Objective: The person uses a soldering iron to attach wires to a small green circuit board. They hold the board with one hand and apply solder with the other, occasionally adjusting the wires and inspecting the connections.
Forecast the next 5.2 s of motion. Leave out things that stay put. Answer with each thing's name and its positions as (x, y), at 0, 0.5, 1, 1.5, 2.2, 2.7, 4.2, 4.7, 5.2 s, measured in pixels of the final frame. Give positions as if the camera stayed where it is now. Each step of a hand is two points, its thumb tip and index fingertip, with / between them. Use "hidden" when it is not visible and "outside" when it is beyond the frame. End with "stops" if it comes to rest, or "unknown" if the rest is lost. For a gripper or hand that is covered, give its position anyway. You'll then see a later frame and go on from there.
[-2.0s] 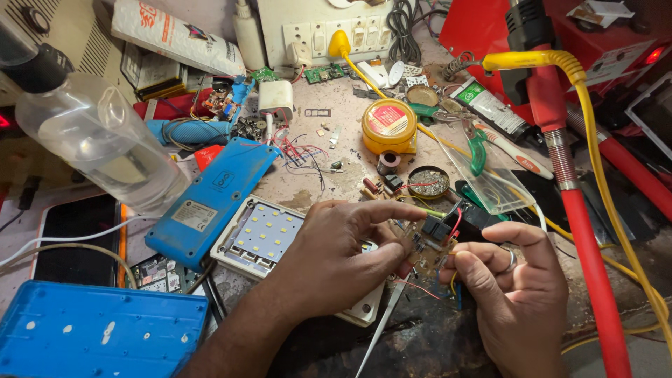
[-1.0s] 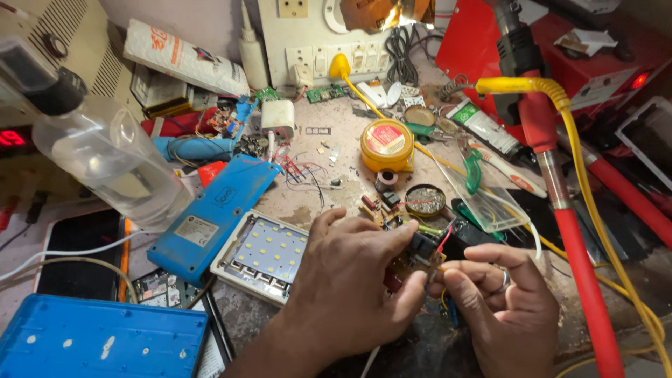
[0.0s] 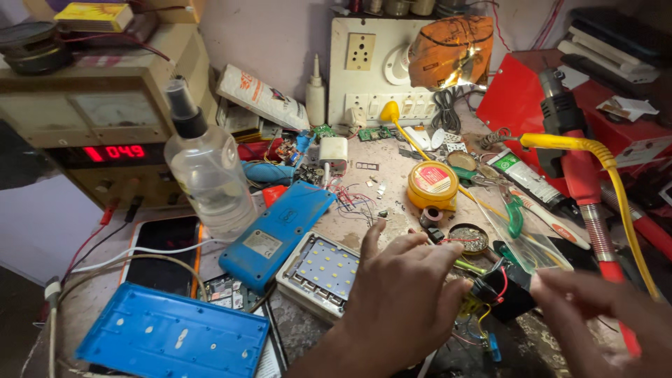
small dark green circuit board with blue component: hidden hidden hidden hidden hidden hidden (281, 148) (326, 141) (458, 215)
white USB charger: (333, 152) (333, 152) (370, 171) stops
white packet with orange print: (262, 99) (262, 99) (262, 99) (262, 99) (262, 99) (248, 79) (226, 69) stops
left hand: (465, 287)/(456, 248) (472, 299)/(458, 280) (486, 313)/(452, 286) (487, 307)/(449, 280) (474, 304)/(442, 284) (448, 282)/(432, 282) (452, 290)/(438, 285) (439, 248)/(431, 238) (439, 234)/(438, 203)
right hand: (541, 293)/(549, 271) (353, 164)/(349, 150) (350, 135)/(342, 142) (330, 133)/(327, 128) (313, 119)/(314, 112) (269, 109)/(264, 79) (282, 155)/(282, 136) (322, 132)/(325, 127) (482, 211)/(463, 188)

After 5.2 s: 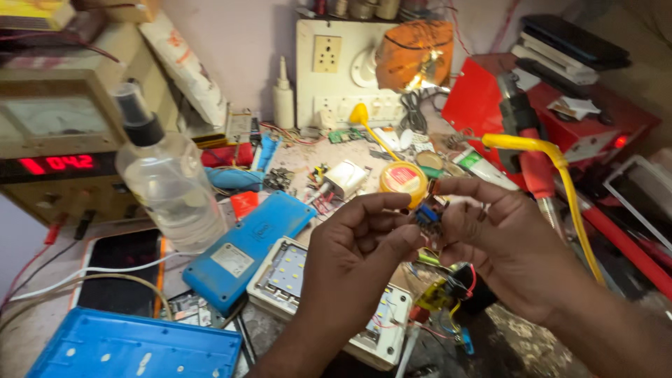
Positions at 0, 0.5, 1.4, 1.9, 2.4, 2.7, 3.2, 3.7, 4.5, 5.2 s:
small dark green circuit board with blue component: (428, 215) (473, 263) (466, 263) (466, 265) (465, 273) (463, 272) (449, 278) (461, 280) (445, 255) (432, 245)
left hand: (410, 235)/(409, 204) (437, 262)/(451, 241) (439, 266)/(451, 242) (444, 273)/(452, 249) (456, 294)/(464, 261) (440, 265)/(456, 257) (431, 270)/(440, 268) (446, 283)/(460, 260) (425, 269)/(427, 258) (416, 258)/(429, 228)
right hand: (450, 210)/(432, 188) (509, 279)/(493, 236) (495, 272)/(469, 270) (492, 275)/(464, 271) (482, 271)/(451, 266) (482, 271)/(453, 271) (470, 276)/(449, 280) (476, 266)/(428, 257) (458, 249)/(459, 230) (439, 239)/(439, 220)

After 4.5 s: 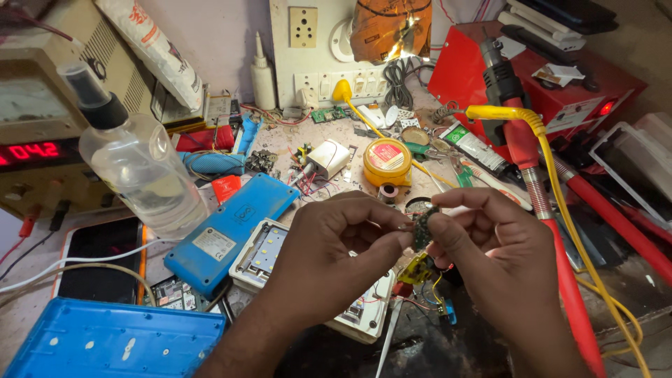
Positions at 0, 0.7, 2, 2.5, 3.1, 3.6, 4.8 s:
yellow soldering iron: (482, 111) (482, 111) (593, 260) (581, 258) (600, 251) (595, 262) (577, 257)
small dark green circuit board with blue component: (423, 228) (412, 219) (396, 212) (399, 214) (406, 221) (390, 204) (396, 194)
left hand: (402, 242)/(404, 231) (393, 232)/(406, 202) (373, 217)/(377, 204) (375, 220)/(383, 205) (381, 223)/(388, 213) (369, 210)/(370, 207) (370, 202)/(377, 194)
right hand: (436, 222)/(438, 203) (417, 212)/(417, 194) (613, 267)/(583, 269) (614, 267)/(574, 272) (629, 253)/(590, 263) (615, 265)/(574, 270) (610, 266)/(571, 264)

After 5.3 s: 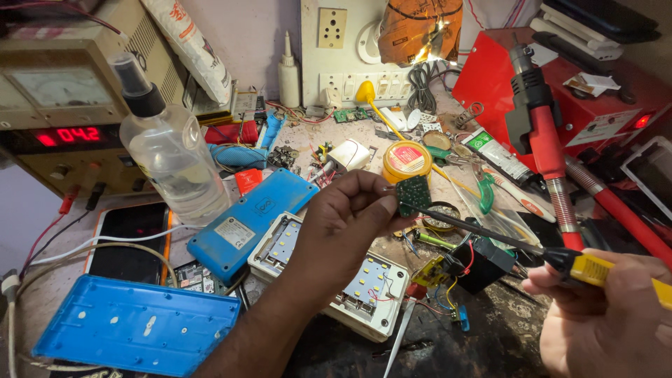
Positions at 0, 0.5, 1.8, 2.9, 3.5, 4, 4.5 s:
yellow soldering iron: (593, 270) (559, 271) (510, 217) (556, 252) (526, 258) (523, 227) (527, 278)
small dark green circuit board with blue component: (413, 195) (388, 195) hidden (325, 218) stops
black rectangular battery: (483, 264) (483, 264) hidden hidden (486, 270) (496, 269) (500, 263)
left hand: (389, 199)/(394, 195) (371, 197)/(373, 194) (434, 252)/(437, 238) (470, 277)/(467, 235) (433, 262)/(437, 239) (430, 279)/(440, 256) (429, 263)/(434, 245)
right hand: (628, 273)/(593, 274) (598, 276)/(574, 271) (460, 256)/(498, 233) (486, 285)/(539, 273) (460, 293)/(503, 270) (470, 257)/(507, 236) (445, 310)/(505, 286)

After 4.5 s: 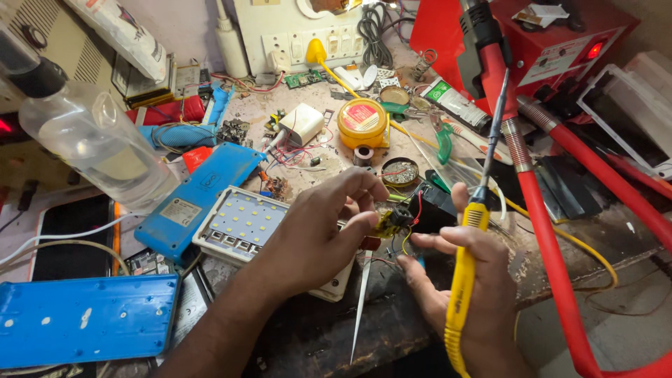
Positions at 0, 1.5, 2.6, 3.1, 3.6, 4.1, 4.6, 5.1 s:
yellow soldering iron: (475, 220) (519, 208) (490, 177) (464, 184) (425, 116) (442, 200) (452, 194) (467, 195)
green circuit board with attached wires: (391, 222) (395, 227) (394, 205) (385, 216) (368, 195) (368, 196) (382, 202) (396, 219)
left hand: (376, 217)/(380, 199) (375, 218)/(380, 200) (376, 226)/(378, 211) (371, 214)/(372, 200) (349, 216)/(344, 204) (351, 218)/(332, 199) (355, 230)/(344, 210) (379, 239)/(372, 226)
right hand: (402, 262)/(453, 231) (439, 240)/(490, 213) (421, 232)/(473, 190) (388, 227)/(425, 193) (377, 195)/(403, 134) (380, 247)/(402, 224) (382, 245)/(403, 218) (384, 248)/(440, 210)

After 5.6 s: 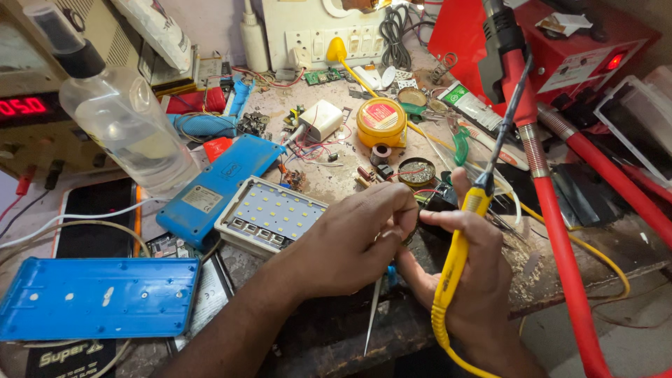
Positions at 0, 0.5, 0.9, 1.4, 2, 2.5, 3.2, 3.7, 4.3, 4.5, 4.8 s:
yellow soldering iron: (475, 206) (478, 203) (478, 206) (487, 207) (483, 200) (461, 187) (458, 187) (460, 183) (469, 198) (457, 185) (459, 182)
black rectangular battery: (433, 239) (437, 239) (439, 232) (448, 202) (450, 230) hidden hidden hidden hidden hidden hidden
left hand: (399, 235)/(401, 221) (396, 217)/(391, 206) (395, 210)/(387, 200) (404, 206)/(392, 199) (399, 210)/(393, 197) (400, 207)/(393, 190) (402, 211)/(398, 194) (388, 225)/(397, 183) (387, 217)/(396, 175) (387, 216)/(391, 172) (388, 211)/(391, 161)
right hand: (397, 250)/(448, 218) (392, 253)/(454, 212) (393, 251)/(455, 214) (395, 246)/(460, 214) (418, 223)/(462, 211) (415, 216)/(448, 204) (419, 222)/(446, 205) (421, 215)/(445, 200) (422, 226)/(453, 210) (416, 218)/(439, 199) (419, 210)/(439, 197)

